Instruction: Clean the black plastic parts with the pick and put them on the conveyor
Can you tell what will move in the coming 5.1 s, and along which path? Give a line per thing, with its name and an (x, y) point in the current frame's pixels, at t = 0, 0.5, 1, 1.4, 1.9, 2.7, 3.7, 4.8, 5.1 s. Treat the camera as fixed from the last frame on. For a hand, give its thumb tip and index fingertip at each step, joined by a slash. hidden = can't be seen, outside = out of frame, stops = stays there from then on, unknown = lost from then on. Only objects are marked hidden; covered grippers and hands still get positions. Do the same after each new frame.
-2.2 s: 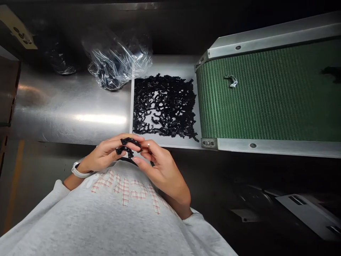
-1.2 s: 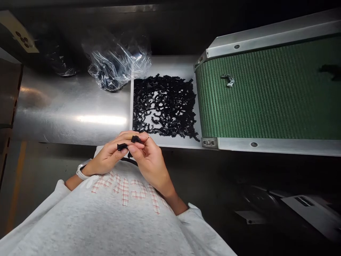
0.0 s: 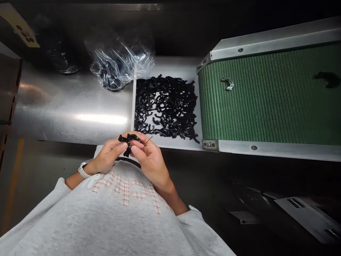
thin metal pick: (148, 140) (147, 138) (147, 141) (162, 140) (160, 141) (159, 139) (153, 138) (161, 148) (172, 159)
curved black plastic part: (125, 143) (126, 142) (125, 142) (123, 144) (127, 148) (127, 146) (126, 143) (129, 159) (127, 174)
curved black plastic part: (133, 137) (134, 137) (133, 135) (134, 144) (137, 148) (139, 142) (135, 138) (145, 160) (149, 180)
left hand: (123, 143)/(139, 150) (126, 142)/(141, 149) (128, 139)/(140, 151) (125, 141)/(132, 155) (130, 145)/(137, 158) (129, 144)/(134, 153) (128, 141)/(133, 147) (132, 154)/(147, 170) (129, 167)/(151, 195)
right hand: (126, 144)/(125, 136) (127, 141)/(123, 138) (127, 146)/(126, 139) (149, 137)/(142, 139) (141, 145)/(139, 146) (140, 142)/(140, 144) (138, 138)/(136, 140) (162, 142)/(144, 155) (166, 166)/(146, 172)

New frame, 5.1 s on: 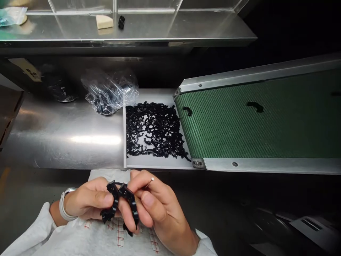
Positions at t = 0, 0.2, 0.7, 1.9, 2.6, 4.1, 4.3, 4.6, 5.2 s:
thin metal pick: (149, 183) (153, 186) (150, 165) (130, 156) hidden hidden hidden hidden hidden
curved black plastic part: (111, 201) (112, 202) (117, 171) hidden hidden hidden hidden hidden hidden
curved black plastic part: (131, 206) (133, 206) (131, 166) hidden hidden hidden hidden hidden hidden
left hand: (113, 193)/(133, 222) (114, 196)/(136, 226) (120, 166)/(133, 174) (122, 110)/(126, 115) (117, 86)/(113, 83) (100, 154)/(101, 151) (102, 154)/(103, 152) (104, 155)/(107, 153) (101, 153)/(103, 151)
right hand: (142, 190)/(130, 197) (147, 202)/(133, 201) (139, 173)/(132, 163) (125, 155)/(125, 164) (148, 166)/(145, 177) unknown

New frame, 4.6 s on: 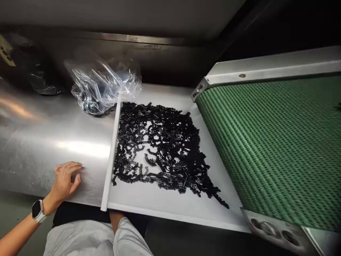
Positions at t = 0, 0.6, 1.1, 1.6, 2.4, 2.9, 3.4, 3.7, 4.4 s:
thin metal pick: hidden hidden hidden hidden hidden (156, 200) (158, 183) (145, 215) (104, 246)
curved black plastic part: hidden hidden hidden (132, 166) (125, 180) (124, 198) (85, 209) (79, 214) (81, 231)
curved black plastic part: hidden hidden hidden hidden (140, 185) (144, 196) (147, 170) (133, 205) (89, 227)
left hand: (77, 171)/(81, 169) (72, 168)/(74, 165) (68, 167)/(73, 165) (69, 170)/(73, 168) (130, 190)/(129, 179) (127, 204)/(124, 196) (75, 216)/(87, 201) (70, 220)/(85, 212) (75, 227)/(86, 235)

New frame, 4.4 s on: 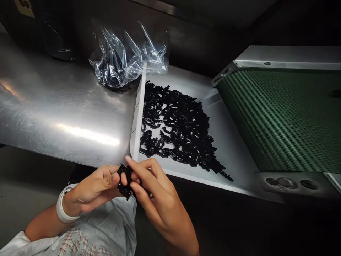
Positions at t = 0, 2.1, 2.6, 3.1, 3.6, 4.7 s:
thin metal pick: (149, 194) (176, 215) (170, 212) (165, 209) (167, 208) (162, 202)
curved black plastic part: (122, 181) (118, 187) (119, 189) (121, 190) (121, 194) (119, 191)
curved black plastic part: (129, 178) (128, 185) (128, 187) (128, 187) (130, 191) (127, 189)
left hand: (120, 174)/(124, 186) (116, 182)/(118, 196) (117, 186)/(121, 201) (121, 192)/(127, 200) (122, 200)/(129, 204) (117, 193)/(124, 202)
right hand: (134, 178)/(123, 156) (155, 199)/(152, 196) unknown

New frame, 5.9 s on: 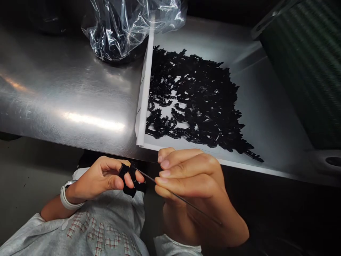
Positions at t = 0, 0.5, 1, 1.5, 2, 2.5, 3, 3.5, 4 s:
thin metal pick: (178, 197) (217, 214) (157, 167) (153, 161) (154, 157) (216, 210) (170, 229) (166, 223) (166, 224)
curved black plastic part: (125, 181) (125, 179) (123, 196) (124, 189) (127, 186) (118, 189) (121, 187) (120, 180) (121, 179)
curved black plastic part: (135, 178) (137, 178) (136, 198) (136, 191) (138, 183) (130, 186) (130, 179) (128, 176) (129, 174)
left hand: (125, 184)/(130, 194) (125, 181)/(129, 190) (122, 198)/(120, 210) (121, 189)/(121, 203) (125, 183)/(125, 197) (110, 191)/(106, 202) (119, 197)/(118, 204) (123, 194)/(125, 200) (126, 195)/(128, 200)
right hand: (154, 175)/(145, 184) (198, 190)/(177, 196) (129, 185)/(142, 189) (126, 184)/(141, 180) (141, 162)/(139, 170) (189, 197)/(163, 193) (151, 222)/(140, 215) (139, 210)/(126, 213) (140, 208)/(133, 210)

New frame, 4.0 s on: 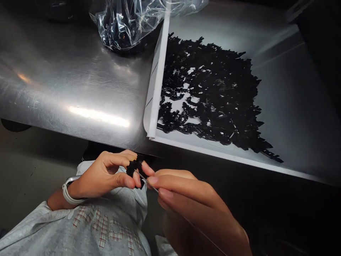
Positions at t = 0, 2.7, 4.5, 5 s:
thin metal pick: (184, 218) (188, 213) (188, 199) hidden
curved black plastic part: (131, 171) (130, 170) (134, 164) (138, 172)
curved black plastic part: (140, 166) (136, 163) (139, 158) (144, 164)
left hand: (138, 187)/(138, 192) (143, 188)/(139, 192) (148, 178)/(143, 186) (149, 189)/(142, 194)
right hand: (152, 201)/(147, 202) (148, 177)/(138, 192) (141, 168)/(143, 191) unknown

